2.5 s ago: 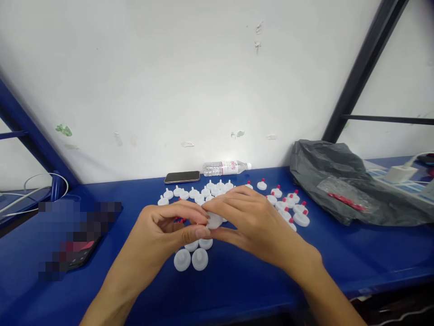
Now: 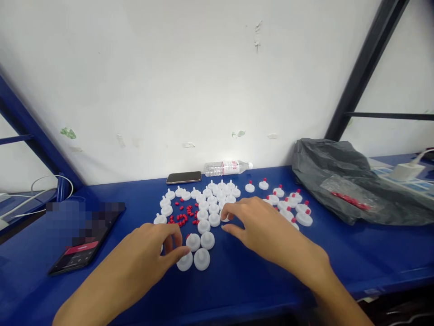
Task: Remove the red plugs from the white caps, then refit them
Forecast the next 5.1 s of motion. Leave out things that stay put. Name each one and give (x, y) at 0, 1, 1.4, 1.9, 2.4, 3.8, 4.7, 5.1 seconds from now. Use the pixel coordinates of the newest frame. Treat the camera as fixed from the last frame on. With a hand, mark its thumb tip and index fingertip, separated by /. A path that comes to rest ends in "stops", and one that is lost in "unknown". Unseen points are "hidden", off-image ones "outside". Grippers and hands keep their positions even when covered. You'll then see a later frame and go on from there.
white nozzle cap: (184, 261) (216, 213) (215, 215) (215, 218) (213, 218) (224, 231) hidden hidden
white nozzle cap: (207, 240) (207, 240) (207, 240) (207, 240) (207, 240) (207, 240) (217, 246) (219, 248)
left hand: (188, 243)/(180, 255) (178, 234)/(191, 225) (184, 233)/(188, 238) (197, 216)/(206, 215) (198, 218)/(206, 217) (185, 202)/(175, 187) (177, 230)/(195, 227) (185, 231)/(191, 234)
right hand: (227, 226)/(224, 220) (210, 223)/(208, 205) (209, 226)/(208, 208) (212, 227)/(208, 211) (208, 228)/(206, 212) (216, 227)/(220, 227) (218, 241)/(214, 243) (220, 244)/(219, 248)

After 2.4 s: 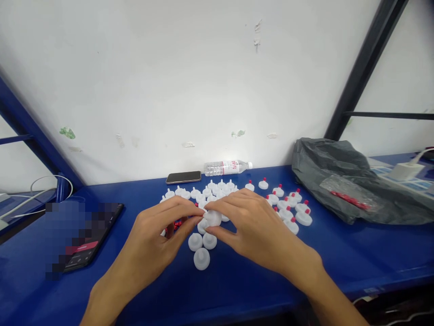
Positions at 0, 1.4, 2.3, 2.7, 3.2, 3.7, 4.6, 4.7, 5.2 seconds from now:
white nozzle cap: (213, 218) (223, 231) hidden hidden hidden hidden hidden hidden hidden
white nozzle cap: (210, 240) (210, 240) (217, 245) (219, 248) (218, 222) (219, 218) (207, 223) (207, 225) (205, 232)
small red plug: hidden hidden hidden hidden hidden hidden (210, 234) (208, 238) (206, 245)
left hand: (198, 218)/(205, 217) (185, 202)/(175, 187) (177, 230)/(195, 226) (185, 231)/(191, 234) (186, 215)/(190, 220) (206, 220)/(220, 219) (220, 239)/(211, 193) (222, 243)/(221, 202) (224, 250)/(225, 222)
right hand: (208, 227)/(206, 212) (216, 227)/(219, 227) (217, 241)/(213, 242) (219, 243)/(219, 248) (218, 228)/(212, 224) (215, 222)/(213, 212) (215, 220)/(197, 210) (214, 222)/(196, 213) (209, 230)/(194, 219)

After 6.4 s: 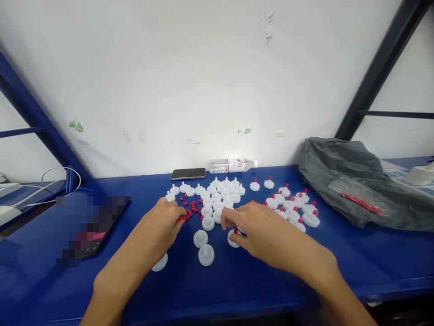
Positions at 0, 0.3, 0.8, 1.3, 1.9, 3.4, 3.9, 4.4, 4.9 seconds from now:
white nozzle cap: (206, 254) (206, 254) (215, 262) (220, 230) (221, 221) (208, 225) (259, 263) (228, 270) (202, 276)
small red plug: hidden hidden hidden (200, 214) hidden hidden (261, 262) hidden hidden
left hand: (183, 217)/(188, 220) (183, 219)/(186, 224) (181, 222)/(187, 231) (196, 216)/(196, 221) (215, 219)/(218, 223) (232, 242)/(236, 224) (159, 245)/(159, 235) (160, 264)/(159, 256) (176, 264)/(181, 251)
right hand: (235, 233)/(226, 230) (221, 242)/(212, 236) (218, 258)/(216, 258) (222, 231)/(219, 232) (217, 225)/(216, 213) (214, 231)/(209, 234) (262, 258)/(254, 255) (245, 262)/(238, 251) (199, 290)/(196, 274)

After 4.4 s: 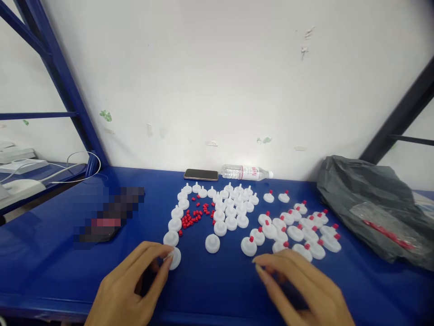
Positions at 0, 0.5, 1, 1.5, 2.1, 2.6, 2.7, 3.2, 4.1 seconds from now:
white nozzle cap: (245, 281) (213, 282) (213, 281) (213, 281) (213, 280) (218, 279) (220, 280) (221, 278) (209, 290)
small red plug: hidden hidden hidden hidden (191, 248) (214, 270) (217, 271) (216, 271) hidden
left hand: (174, 261)/(172, 253) (190, 264)/(194, 251) (175, 245)/(182, 231) (176, 242)/(180, 227) (187, 251)/(189, 250) (207, 274)/(211, 269) (209, 275)/(215, 273) (210, 275)/(215, 282) (204, 324)/(210, 268)
right hand: (264, 276)/(257, 263) (210, 296)/(208, 278) (211, 290)/(209, 272) (213, 293)/(207, 272) (213, 295)/(207, 273) (218, 293)/(209, 273) (219, 293)/(209, 276) (218, 290)/(210, 265) (220, 297)/(207, 303)

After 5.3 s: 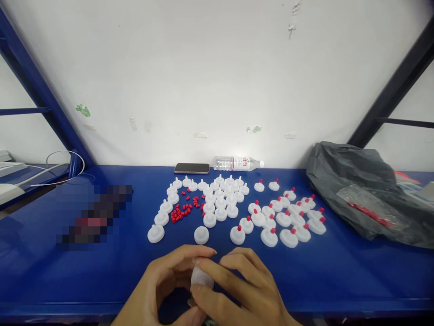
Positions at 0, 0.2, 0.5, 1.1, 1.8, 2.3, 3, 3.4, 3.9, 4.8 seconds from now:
white nozzle cap: (201, 278) (204, 275) (199, 274) (202, 271) (262, 247) stops
white nozzle cap: (201, 235) (201, 235) (201, 235) (201, 235) (201, 235) (206, 256) (208, 257) (209, 260) (210, 259) (200, 276)
small red plug: hidden hidden hidden hidden hidden hidden hidden (197, 247) (206, 251) (196, 286)
right hand: (212, 283)/(198, 290) (210, 277)/(200, 286) (205, 280)/(195, 287) (206, 281)/(201, 283) (229, 260)/(224, 228) (204, 264)/(201, 248) (204, 268)/(204, 253) (205, 267)/(203, 254) (206, 266)/(203, 256) (198, 286)/(195, 265)

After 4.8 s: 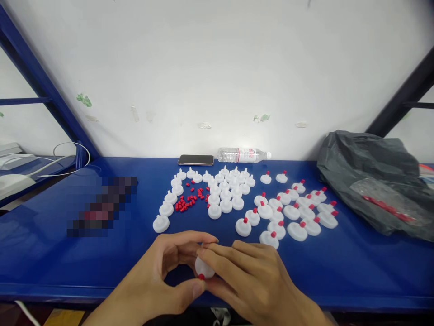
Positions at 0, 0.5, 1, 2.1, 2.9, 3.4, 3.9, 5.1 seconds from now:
white nozzle cap: (205, 266) (203, 261) (227, 239) hidden hidden hidden hidden hidden
white nozzle cap: (214, 211) (214, 211) (214, 211) (214, 211) (213, 238) (212, 244) (215, 244) (214, 254)
small red plug: hidden hidden hidden (194, 230) (194, 234) (202, 240) (198, 241) hidden
left hand: (203, 283)/(208, 239) (211, 258)/(214, 236) (184, 227)/(181, 209) (187, 231)/(188, 234) (193, 237)/(195, 236) (198, 242)/(205, 240) (201, 243)/(204, 235) (197, 254)/(203, 265)
right hand: (203, 277)/(200, 256) (213, 264)/(204, 256) (230, 236)/(215, 228) (222, 239)/(214, 235) (214, 244)/(209, 228) (216, 249)/(204, 232) (218, 254)/(209, 231) (210, 264)/(201, 241)

